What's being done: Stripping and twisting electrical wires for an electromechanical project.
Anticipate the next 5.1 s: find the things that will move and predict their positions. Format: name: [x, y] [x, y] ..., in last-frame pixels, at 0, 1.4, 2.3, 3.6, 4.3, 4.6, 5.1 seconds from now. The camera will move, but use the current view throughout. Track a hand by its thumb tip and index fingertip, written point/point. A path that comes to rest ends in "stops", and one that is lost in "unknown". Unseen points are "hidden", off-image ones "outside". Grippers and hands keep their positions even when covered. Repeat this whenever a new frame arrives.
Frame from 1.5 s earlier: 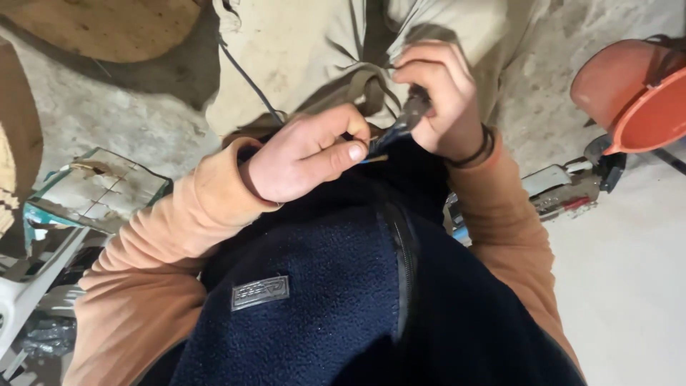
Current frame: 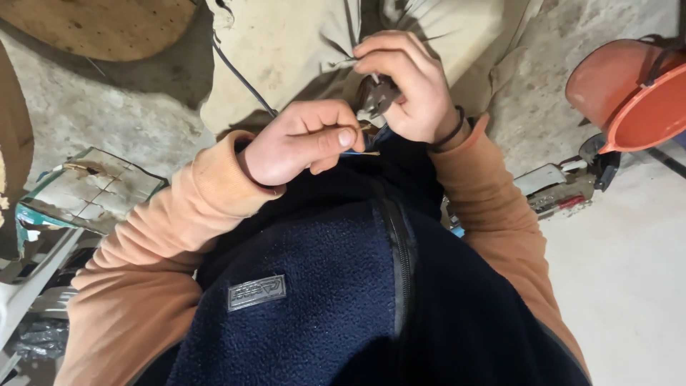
red-handled combination pliers: [379, 96] [494, 58] [507, 54] stops
black two-core electrical cable: [359, 139] [353, 120] [364, 124] [369, 141] [376, 139] [366, 138] [343, 112]
left hand: [351, 134]/[355, 149] [343, 124]/[346, 113] [357, 127]/[352, 126] [365, 144]/[362, 140] [372, 139]/[373, 133] [358, 132]/[361, 125] [350, 131]/[343, 127]
right hand: [375, 79]/[367, 64] [457, 64]/[468, 39] [362, 124]/[386, 115] [378, 148]/[393, 138] [385, 141]/[396, 124] [384, 147]/[385, 143] [418, 160]/[424, 154]

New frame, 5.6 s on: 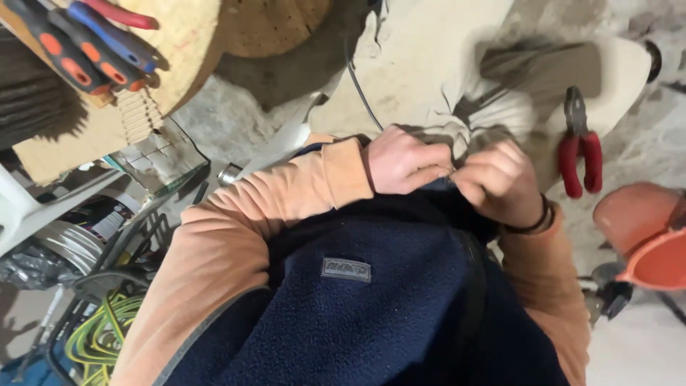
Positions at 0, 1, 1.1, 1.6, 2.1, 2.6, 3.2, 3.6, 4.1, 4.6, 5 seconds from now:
red-handled combination pliers: [579, 142] [579, 142] [579, 142] [579, 142] [589, 146] [629, 216] [491, 216] [533, 154] [506, 156] [503, 166] [510, 181]
black two-core electrical cable: [450, 172] [457, 169] [461, 169] [465, 166] [447, 149] [456, 149] [473, 136] [493, 150] [492, 160] [480, 171] [475, 184]
left hand: [444, 175]/[443, 169] [452, 179]/[449, 176] [453, 175]/[451, 174] [449, 162]/[448, 155] [441, 150]/[430, 142] [448, 156]/[456, 143] [468, 143]/[464, 137] [485, 153]/[491, 146] [483, 163]/[483, 158] [475, 169]/[475, 165] [475, 180]/[476, 175]
right hand: [452, 179]/[460, 172] [467, 178]/[465, 165] [466, 181]/[470, 171] [492, 170]/[510, 154] [559, 139]/[617, 127] [653, 240]/[625, 179] [472, 257]/[445, 209] [520, 153]/[557, 124] [492, 148]/[540, 115] [509, 147]/[543, 121] [516, 147]/[556, 129]

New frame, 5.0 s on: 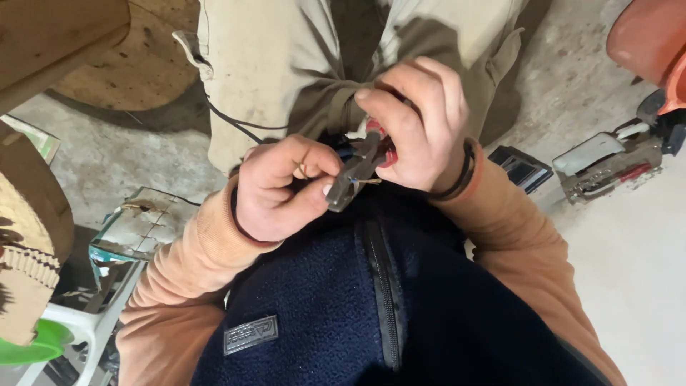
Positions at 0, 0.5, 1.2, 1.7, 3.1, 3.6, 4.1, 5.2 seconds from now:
red-handled combination pliers: [364, 163] [365, 167] [360, 159] [362, 156] [364, 164] [385, 215] [501, 155] [384, 133]
black two-core electrical cable: [334, 182] [336, 184] [333, 176] [331, 172] [341, 179] [374, 215] [358, 216] [346, 174]
left hand: [331, 180]/[332, 172] [335, 184]/[334, 175] [334, 175]/[336, 173] [339, 176]/[336, 169] [342, 183]/[341, 181] [374, 217]/[373, 218] [353, 209]/[358, 211] [339, 179]/[351, 192]
right hand: [350, 122]/[364, 87] [351, 129]/[371, 101] [349, 119]/[356, 89] [343, 126]/[356, 86] [345, 143]/[363, 109] [366, 224]/[383, 201] [459, 173]/[486, 161] [378, 139]/[362, 111]

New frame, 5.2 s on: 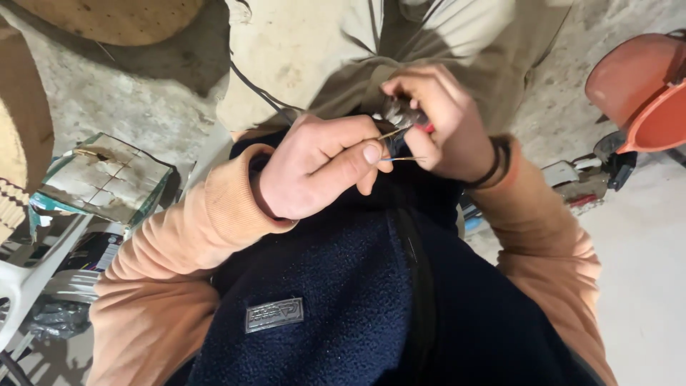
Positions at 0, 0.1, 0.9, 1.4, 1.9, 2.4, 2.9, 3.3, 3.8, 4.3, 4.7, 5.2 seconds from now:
red-handled combination pliers: [405, 116] [401, 119] [397, 138] [398, 132] [378, 111] [382, 116] [386, 119] [384, 129] [388, 134] [387, 137] [386, 137] [390, 146]
black two-core electrical cable: [383, 146] [380, 144] [375, 174] [373, 165] [362, 120] [367, 128] [367, 127] [368, 139] [372, 156] stops
left hand: [377, 149]/[381, 168] [375, 147]/[381, 166] [372, 182]/[359, 187] [378, 173]/[372, 178] [357, 120]/[356, 129] [361, 129]/[358, 139] [366, 133]/[362, 126] [368, 144]/[366, 140] [368, 162]/[370, 162] stops
right hand: [405, 119]/[395, 85] [396, 121]/[388, 81] [374, 111]/[388, 93] [370, 116]/[392, 88] [361, 112]/[368, 79] [358, 117]/[369, 87] [362, 117]/[374, 92] [363, 90]/[375, 76] [362, 93]/[374, 87] [361, 101]/[369, 90] [359, 102]/[366, 89] [359, 121]/[377, 108]

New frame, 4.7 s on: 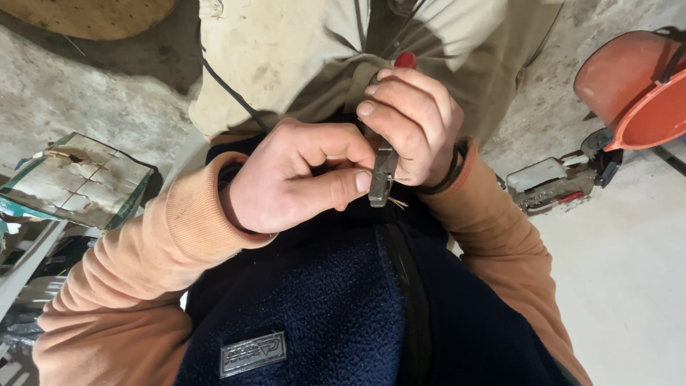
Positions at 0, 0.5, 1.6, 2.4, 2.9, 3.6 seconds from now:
red-handled combination pliers: [386, 153] [389, 162] [395, 157] [397, 197] [422, 200] [531, 149]
black two-core electrical cable: [371, 176] [371, 177] [376, 181] [379, 205] [395, 210] [362, 178]
left hand: [365, 183]/[369, 185] [368, 185]/[369, 185] [370, 190]/[369, 179] [380, 206]/[379, 208] [388, 216]/[394, 214] [353, 193]/[357, 199]
right hand: [358, 114]/[367, 102] [357, 134]/[377, 122] [363, 119]/[382, 115] [371, 192]/[392, 181] [383, 212]/[402, 187] [514, 155]/[541, 148]

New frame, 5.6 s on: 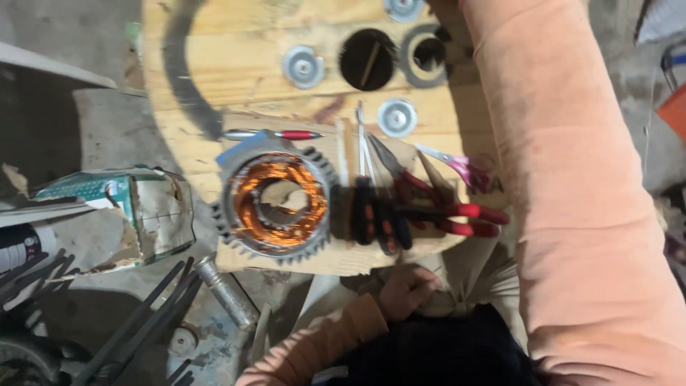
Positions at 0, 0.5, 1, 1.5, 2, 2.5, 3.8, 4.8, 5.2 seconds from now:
black two-core electrical cable: [431, 279] [417, 281] [407, 269] [493, 291] [543, 329] [562, 353] [538, 350] [529, 338] [534, 345]
small black sleeve tube: hidden hidden hidden [521, 306] [570, 345] [570, 358] hidden hidden hidden
left hand: [434, 286]/[437, 285] [427, 287]/[428, 283] [415, 274]/[417, 271] [494, 298]/[489, 294] [543, 333]/[547, 328] [563, 358]/[567, 354] [544, 354]/[534, 355] [529, 345]/[526, 342] [530, 347]/[534, 341]

